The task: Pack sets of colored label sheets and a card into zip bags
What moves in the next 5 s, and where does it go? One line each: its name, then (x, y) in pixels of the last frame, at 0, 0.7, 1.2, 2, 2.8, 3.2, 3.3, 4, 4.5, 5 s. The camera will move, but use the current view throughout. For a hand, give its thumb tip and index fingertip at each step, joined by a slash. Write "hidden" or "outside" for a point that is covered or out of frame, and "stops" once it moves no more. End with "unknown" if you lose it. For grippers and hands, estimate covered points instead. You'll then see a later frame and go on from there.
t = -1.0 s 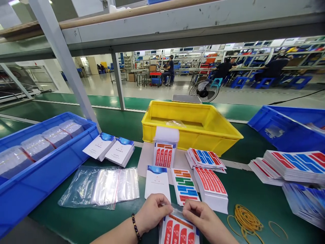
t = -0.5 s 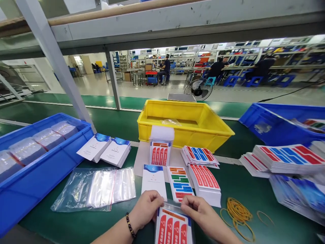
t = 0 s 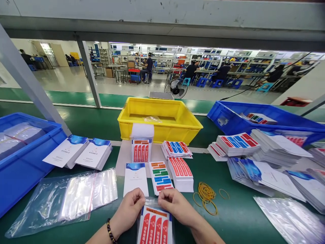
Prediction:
filled zip bag of labels: (155, 224) (153, 227) (152, 226) (151, 233) (151, 233) (151, 233) (151, 233) (151, 233) hidden hidden
clear zip bag: hidden hidden hidden (139, 206) (149, 211) (151, 211) (150, 212) (146, 211) (156, 219) (157, 230)
left hand: (150, 197)/(143, 204) (150, 206)/(147, 209) (133, 200)/(136, 201) (135, 206)/(133, 217) (150, 200)/(148, 210) (150, 202)/(146, 213) (150, 202)/(146, 214) (143, 192)/(140, 203) (140, 213)/(136, 222) (153, 233)/outside
right hand: (156, 202)/(161, 207) (157, 206)/(157, 212) (156, 202)/(154, 201) (146, 206)/(141, 192) (153, 205)/(152, 214) (153, 205)/(155, 216) (153, 205)/(154, 215) (153, 206)/(146, 204) (159, 234)/(163, 235) (146, 197)/(137, 190)

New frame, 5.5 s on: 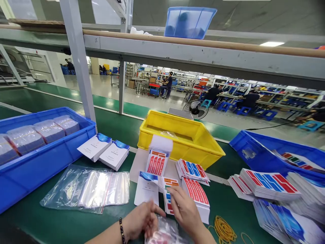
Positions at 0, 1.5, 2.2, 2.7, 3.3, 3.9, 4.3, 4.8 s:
clear zip bag: (165, 232) (194, 239) (194, 239) (194, 239) (194, 239) (194, 239) (170, 236) outside
white and blue card: (147, 190) (162, 225) hidden hidden hidden hidden hidden hidden
multicolored label sheet: (170, 192) (222, 187) (160, 225) (159, 226) (159, 193) (166, 201) (189, 183) (169, 195)
red label sheet: (196, 190) (196, 190) (192, 187) (192, 188) (161, 211) (162, 227) (176, 195) (167, 219)
left hand: (154, 198)/(164, 218) (161, 209)/(167, 217) (160, 200)/(168, 212) (160, 200)/(168, 212) (155, 194)/(162, 206) (164, 211)/(166, 216) (163, 228)/(165, 239) (163, 217)/(163, 224)
right hand: (172, 199)/(163, 192) (241, 204)/(238, 200) (190, 190)/(197, 195) (199, 195)/(196, 197) (159, 228)/(154, 228) (178, 209)/(171, 201) (192, 196)/(189, 192) (179, 203)/(174, 194)

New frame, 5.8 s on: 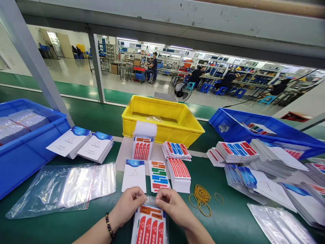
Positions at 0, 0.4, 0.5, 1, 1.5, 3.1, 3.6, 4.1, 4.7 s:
multicolored label sheet: (151, 211) (152, 211) (152, 211) (150, 218) hidden hidden hidden hidden hidden
clear zip bag: hidden hidden hidden hidden (106, 181) hidden (115, 215) (153, 211) (155, 230)
left hand: (148, 197)/(143, 202) (147, 195)/(140, 201) (148, 197)/(142, 201) (150, 206)/(146, 208) (112, 182)/(110, 189) unknown
right hand: (155, 201)/(158, 205) (157, 199)/(162, 205) (156, 199)/(161, 204) (151, 205)/(153, 209) (158, 191)/(156, 192) unknown

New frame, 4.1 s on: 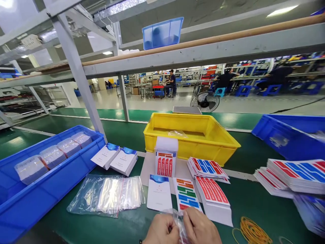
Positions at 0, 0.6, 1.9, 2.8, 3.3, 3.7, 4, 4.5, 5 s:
clear zip bag: (177, 222) (175, 231) (196, 233) stops
white and blue card: (159, 192) (159, 192) (167, 237) outside hidden hidden hidden hidden hidden
multicolored label sheet: (187, 195) (187, 195) (184, 195) (173, 220) (173, 229) (173, 229) (173, 230) (172, 226) (172, 200)
red label sheet: (212, 190) (212, 190) (212, 190) (212, 190) (209, 188) (208, 187) (208, 187) (187, 202) (172, 227)
left hand: (175, 229)/(172, 233) (159, 240)/outside (165, 236)/(175, 230) (165, 200)/(181, 213) (172, 216)/(175, 217) (172, 216)/(175, 218) (172, 216)/(176, 219) (164, 199)/(177, 210) (173, 221)/(178, 218)
right hand: (183, 215)/(184, 225) outside (195, 212)/(184, 200) (189, 240)/(180, 239) (213, 200)/(207, 192) (211, 200)/(209, 196) (211, 198)/(209, 198) (202, 222)/(192, 211) (187, 214)/(187, 199)

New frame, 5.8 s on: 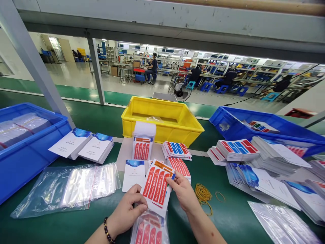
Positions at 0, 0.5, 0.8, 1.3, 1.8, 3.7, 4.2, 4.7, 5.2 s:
clear zip bag: (150, 226) (150, 231) (150, 230) (148, 222) (147, 222) (148, 229) outside hidden hidden
multicolored label sheet: (164, 167) (161, 168) (167, 166) (149, 213) (149, 210) hidden hidden hidden hidden
red label sheet: (157, 186) (156, 191) (160, 186) (146, 233) (144, 231) (145, 243) outside hidden hidden
stack of filled zip bags: hidden hidden hidden hidden hidden (149, 235) outside outside (152, 211)
left hand: (148, 206)/(148, 212) (149, 209)/(148, 216) (149, 210)/(147, 217) (146, 197)/(145, 203) (146, 197)/(141, 202) unknown
right hand: (166, 177)/(163, 171) (165, 180)/(163, 165) (170, 177)/(168, 164) (152, 204)/(152, 210) (155, 206)/(151, 196) (154, 212)/(154, 207) (160, 231)/(156, 210) outside (162, 223)/(171, 197)

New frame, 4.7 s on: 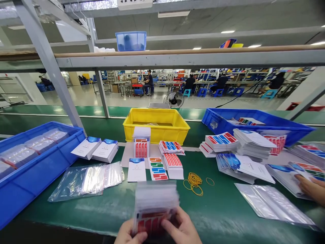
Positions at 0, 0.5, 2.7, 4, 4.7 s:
stack of filled zip bags: (155, 209) (149, 187) (141, 146) stops
clear zip bag: hidden hidden hidden (114, 172) (136, 199)
right hand: (164, 220)/(157, 204) (156, 191)/(163, 175) unknown

